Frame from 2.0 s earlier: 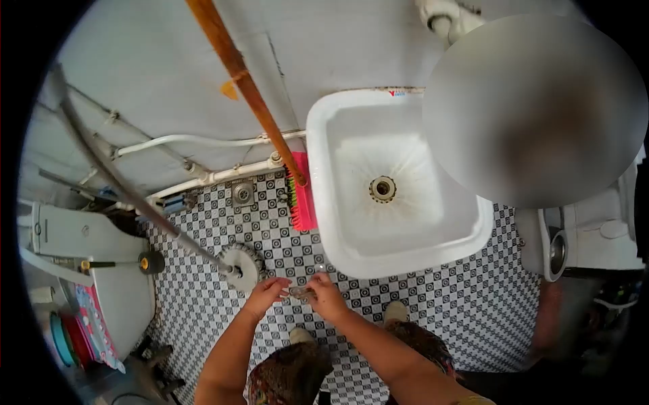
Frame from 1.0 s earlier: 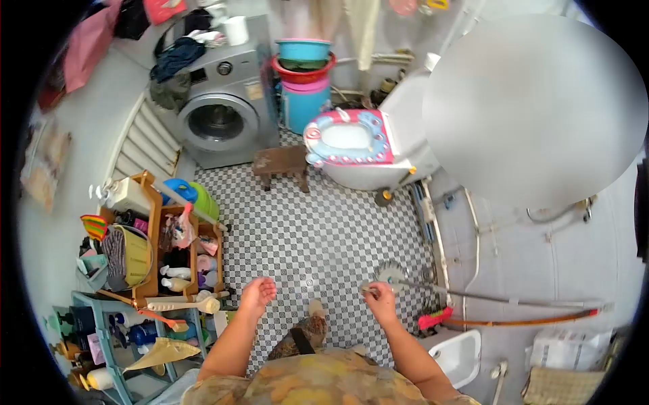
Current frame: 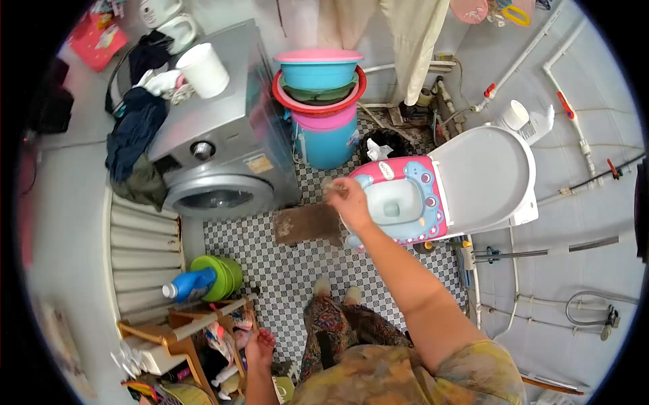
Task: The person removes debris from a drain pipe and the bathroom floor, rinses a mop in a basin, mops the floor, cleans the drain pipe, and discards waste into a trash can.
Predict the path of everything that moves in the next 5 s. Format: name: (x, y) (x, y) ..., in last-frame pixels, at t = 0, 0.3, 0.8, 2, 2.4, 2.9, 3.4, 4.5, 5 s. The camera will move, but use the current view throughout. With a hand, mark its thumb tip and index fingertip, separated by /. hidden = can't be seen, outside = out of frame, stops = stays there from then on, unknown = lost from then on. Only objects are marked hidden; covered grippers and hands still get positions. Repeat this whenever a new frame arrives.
small clump of debris: (333, 188) (377, 128) (397, 131) hidden hidden hidden hidden hidden hidden
left hand: (255, 331)/(262, 332) (258, 269)/(263, 273) (258, 238)/(263, 240) (427, 322)/(424, 326) (464, 368)/(460, 370) (487, 390)/(483, 391) outside (497, 401)/(496, 401) (480, 398)/(478, 397)
right hand: (329, 195)/(332, 186) (373, 133)/(378, 128) (393, 136)/(400, 130) outside outside outside outside outside (503, 400)/(501, 394)

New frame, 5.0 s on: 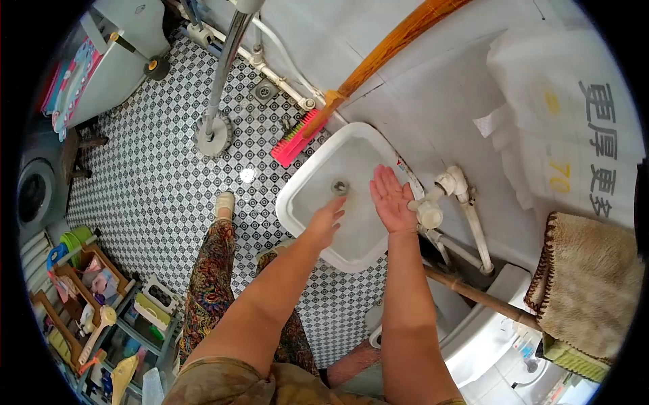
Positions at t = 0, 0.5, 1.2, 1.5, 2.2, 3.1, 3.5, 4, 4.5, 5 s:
spin mop with metal handle and round head: (225, 63) (225, 63) (225, 63) (225, 63) (225, 63) (160, 173) (263, 304) outside outside outside
left hand: (336, 199)/(345, 199) (314, 201)/(322, 202) (305, 207)/(311, 204) (296, 201)/(307, 201) (200, 163)/(212, 158) (165, 157)/(181, 164) (196, 182)/(213, 188) (268, 315)/(271, 325) (389, 377)/(376, 385) (392, 311)/(378, 323)
right hand: (410, 182)/(393, 169) (413, 196)/(395, 194) (387, 217)/(387, 210) (411, 198)/(405, 194) (334, 171)/(349, 150) (60, 141)/(71, 182) unknown

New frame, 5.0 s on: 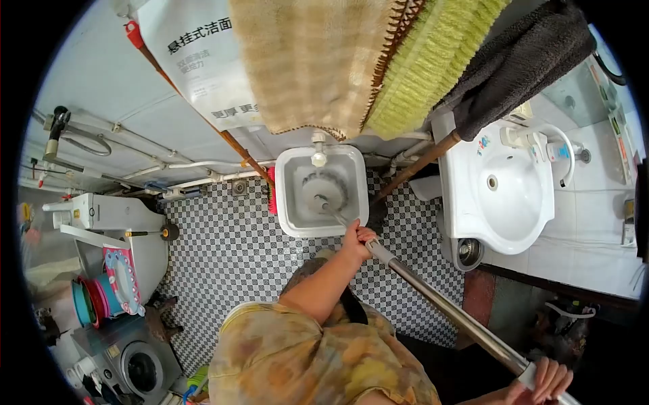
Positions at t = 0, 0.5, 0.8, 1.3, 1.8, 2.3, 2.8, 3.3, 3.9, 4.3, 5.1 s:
spin mop with metal handle and round head: (411, 277) (400, 264) (391, 262) (365, 252) (356, 250) (385, 268) (391, 270) (396, 270) (390, 276) (389, 285) (394, 280)
left hand: (360, 220)/(356, 233) (357, 220)/(358, 229) (356, 230)/(353, 244) (324, 167)/(314, 153) (329, 163)/(318, 158) (352, 210)/(349, 220) (349, 221)/(354, 223) (357, 218)/(361, 222) (359, 218)/(362, 220) (352, 232)/(356, 234) (370, 237)/(374, 240)
right hand: outside/(558, 396) (515, 363)/(495, 359) (520, 369)/(500, 369) (517, 380)/(495, 370) (509, 382)/(491, 369) outside/(464, 388) outside/(481, 400) (500, 398)/(499, 397) outside outside outside

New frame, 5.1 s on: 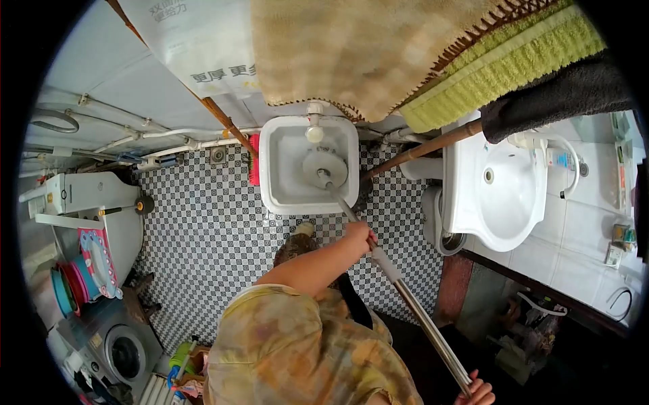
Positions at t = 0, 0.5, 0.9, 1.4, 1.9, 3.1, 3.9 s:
spin mop with metal handle and round head: (392, 276) (379, 267) (385, 277) (377, 274) (382, 284) (332, 287) (332, 293)
left hand: (364, 222)/(367, 226) (344, 206)/(349, 206) (361, 229)/(362, 228) (353, 225)/(354, 226) (353, 217)/(352, 229) (325, 229)/(326, 232) (325, 232)/(325, 237)
right hand: outside (461, 370)/(447, 373) (474, 398)/(456, 400) (453, 402)/(444, 392) outside (372, 386)/(365, 381) (361, 391)/(362, 389)

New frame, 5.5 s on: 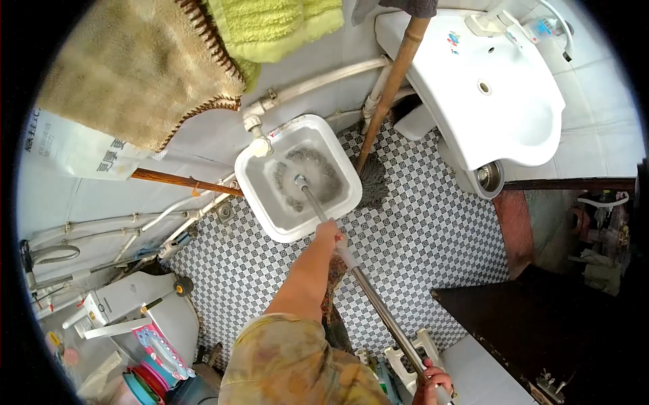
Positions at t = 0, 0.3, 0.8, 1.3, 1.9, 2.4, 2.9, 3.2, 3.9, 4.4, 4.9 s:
spin mop with metal handle and round head: (362, 280) (376, 284) (364, 253) (396, 234) (369, 277) (426, 292) (427, 290) (424, 283) (539, 276) (581, 280) (604, 258)
white plastic tap knob: (261, 147) (261, 147) (261, 147) (261, 147) (261, 147) (253, 142) (250, 141) (248, 140) (259, 147) stops
left hand: (331, 217)/(337, 228) (334, 220)/(339, 229) (312, 199)/(319, 215) (318, 184)/(327, 199) (306, 190)/(318, 208) (270, 151)/(250, 148) (260, 154)/(257, 140) (260, 154)/(256, 140) (269, 243)/(266, 242) (297, 264)/(291, 264) (347, 282)/(342, 283)
right hand: (432, 383)/(430, 383) (459, 389)/(456, 383) (371, 329)/(386, 336) (455, 343)/(468, 348) (634, 204)/(585, 288) (623, 302)/(577, 346) unknown

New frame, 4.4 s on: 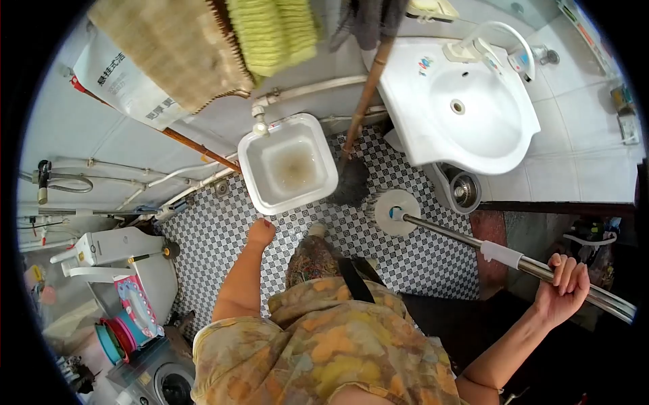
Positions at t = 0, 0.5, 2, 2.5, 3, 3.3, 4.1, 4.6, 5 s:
spin mop with metal handle and round head: (497, 252) (552, 260) (579, 215) (584, 206) (591, 200) (592, 186) (570, 136) (587, 167) (590, 181)
left hand: (272, 225)/(267, 225) (309, 248)/(305, 250) (408, 264)/(405, 265) (394, 242)/(391, 244) (385, 241)/(383, 242) (390, 253)/(389, 254) (387, 257)/(384, 257) (388, 247)/(386, 249) (398, 250)/(395, 252)
right hand: (586, 266)/(573, 292) (594, 263)/(585, 278) (575, 206)/(575, 201) (596, 197)/(594, 200) (613, 190)/(605, 201) (611, 171)/(605, 183) (578, 104)/(577, 112) (621, 140)/(618, 140) (627, 166)/(623, 179)

